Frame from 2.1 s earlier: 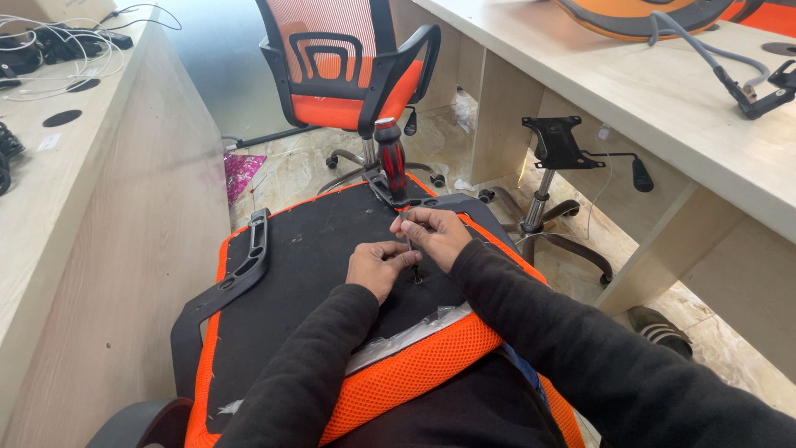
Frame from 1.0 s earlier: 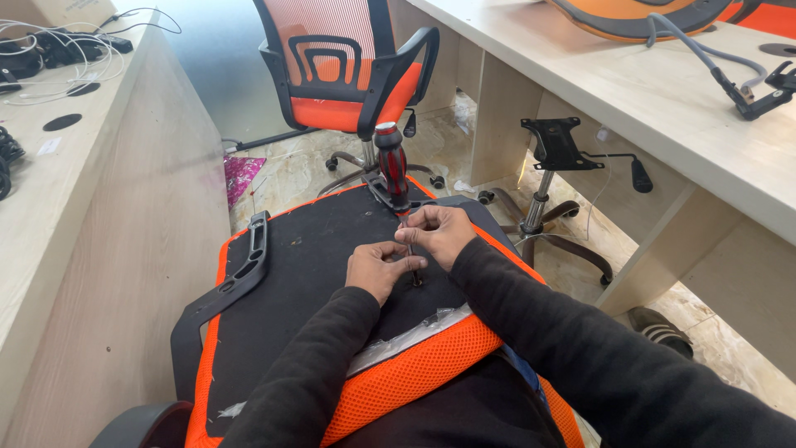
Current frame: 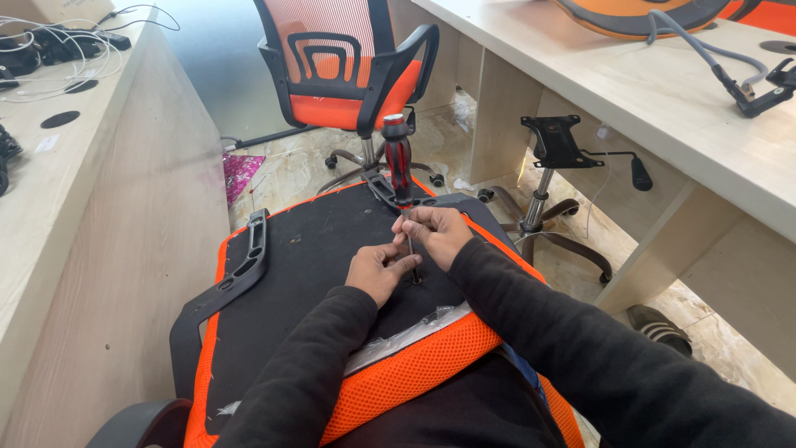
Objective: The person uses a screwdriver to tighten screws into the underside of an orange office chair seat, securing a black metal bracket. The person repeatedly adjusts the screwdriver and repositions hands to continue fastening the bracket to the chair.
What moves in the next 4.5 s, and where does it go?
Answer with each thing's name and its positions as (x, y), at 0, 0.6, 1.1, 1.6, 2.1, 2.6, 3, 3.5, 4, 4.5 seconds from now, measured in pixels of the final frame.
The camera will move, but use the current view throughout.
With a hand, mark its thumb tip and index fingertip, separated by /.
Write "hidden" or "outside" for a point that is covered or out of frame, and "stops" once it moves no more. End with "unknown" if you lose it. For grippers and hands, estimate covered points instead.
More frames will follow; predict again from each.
red and black screwdriver: (403, 189) (401, 191) (398, 192) (404, 187) (386, 203) (405, 179) (392, 186) (393, 187) (384, 217) (390, 263)
left hand: (419, 261)/(413, 256) (418, 258)/(415, 256) (419, 262)/(408, 256) (423, 275)/(422, 267) (425, 273)/(408, 266) (429, 274)/(410, 266) (427, 281)/(420, 274) (426, 280)/(411, 271) (429, 280)/(410, 271) (409, 268)/(400, 256)
right hand: (404, 223)/(397, 229) (404, 229)/(401, 228) (400, 236)/(408, 228) (407, 225)/(401, 229) (395, 238)/(400, 232) (413, 214)/(404, 219) (414, 216)/(405, 220) (415, 216)/(405, 220) (413, 235)/(408, 241) (423, 262)/(416, 260)

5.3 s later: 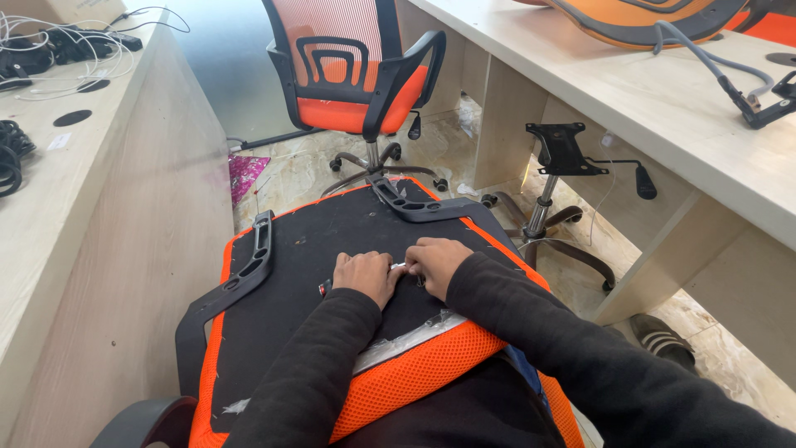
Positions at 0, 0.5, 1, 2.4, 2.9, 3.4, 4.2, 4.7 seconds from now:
red and black screwdriver: (388, 269) (388, 270) (389, 269) (388, 297) stops
small black screw: (418, 277) (418, 278) (419, 265) (393, 257) hidden hidden hidden (398, 277)
left hand: (402, 269)/(389, 268) (400, 271)/(389, 270) (402, 273)/(387, 273) (374, 252)/(368, 244) (378, 273)/(393, 253) (383, 276)/(396, 244) (382, 282)/(399, 255) (380, 274)/(395, 250)
right hand: (413, 271)/(413, 268) (410, 269)/(406, 266) (419, 271)/(402, 255) (401, 267)/(401, 260) (397, 281)/(390, 275) (400, 281)/(405, 275) (386, 274)/(395, 271) (402, 249)/(407, 245)

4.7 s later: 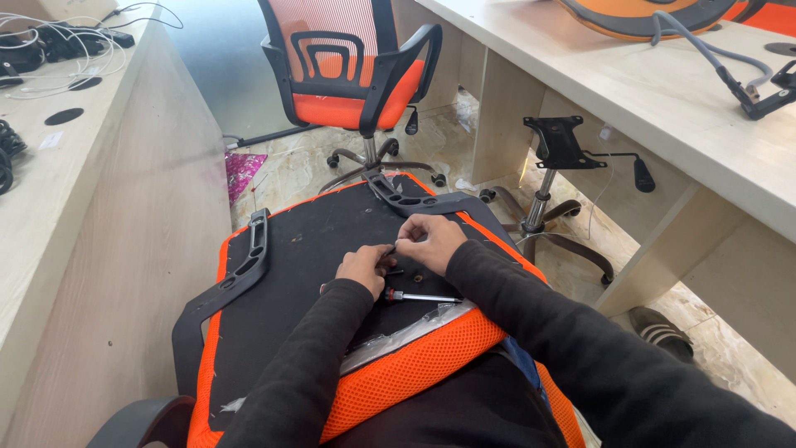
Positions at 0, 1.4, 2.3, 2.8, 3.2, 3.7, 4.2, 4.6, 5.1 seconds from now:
red and black screwdriver: (388, 295) (388, 295) (388, 295) (388, 295) (388, 295) (388, 295) (388, 295) (373, 288) (393, 208)
small black screw: (396, 273) (397, 271) (406, 268) (412, 266) (410, 267) hidden hidden hidden (411, 270)
left hand: (377, 270)/(392, 246) (380, 277)/(393, 268) (390, 265)/(385, 255) (392, 261)/(392, 265) (390, 255)/(390, 259) (383, 248)/(386, 255) (381, 244)/(386, 252) (355, 223)/(365, 227) (331, 201)/(339, 199)
right hand: (399, 244)/(404, 241) (410, 273)/(412, 264) (410, 277)/(412, 268) (404, 280)/(410, 255) (400, 282)/(410, 258) (393, 273)/(399, 265) (396, 277)/(413, 268) (385, 301)/(375, 282) (403, 226)/(393, 222)

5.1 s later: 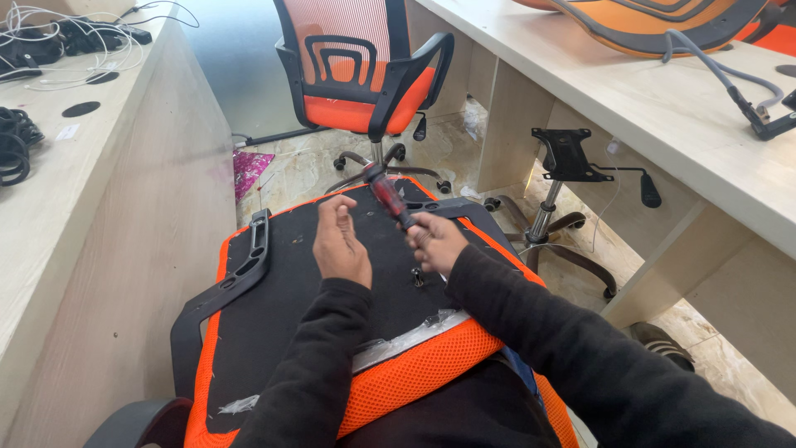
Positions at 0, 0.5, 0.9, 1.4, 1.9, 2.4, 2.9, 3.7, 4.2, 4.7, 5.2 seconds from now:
red and black screwdriver: (400, 213) (435, 186) (418, 197) (413, 202) (400, 205) stops
left hand: (340, 204)/(348, 202) (399, 244)/(400, 257) (412, 270)/(416, 258) (426, 268)/(418, 262) stops
right hand: (410, 231)/(400, 226) (424, 208)/(421, 190) (413, 224)/(406, 199) (410, 227)/(404, 196) (406, 233)/(399, 230) (404, 233)/(397, 232) (399, 237)/(393, 235) (404, 236)/(399, 232) stops

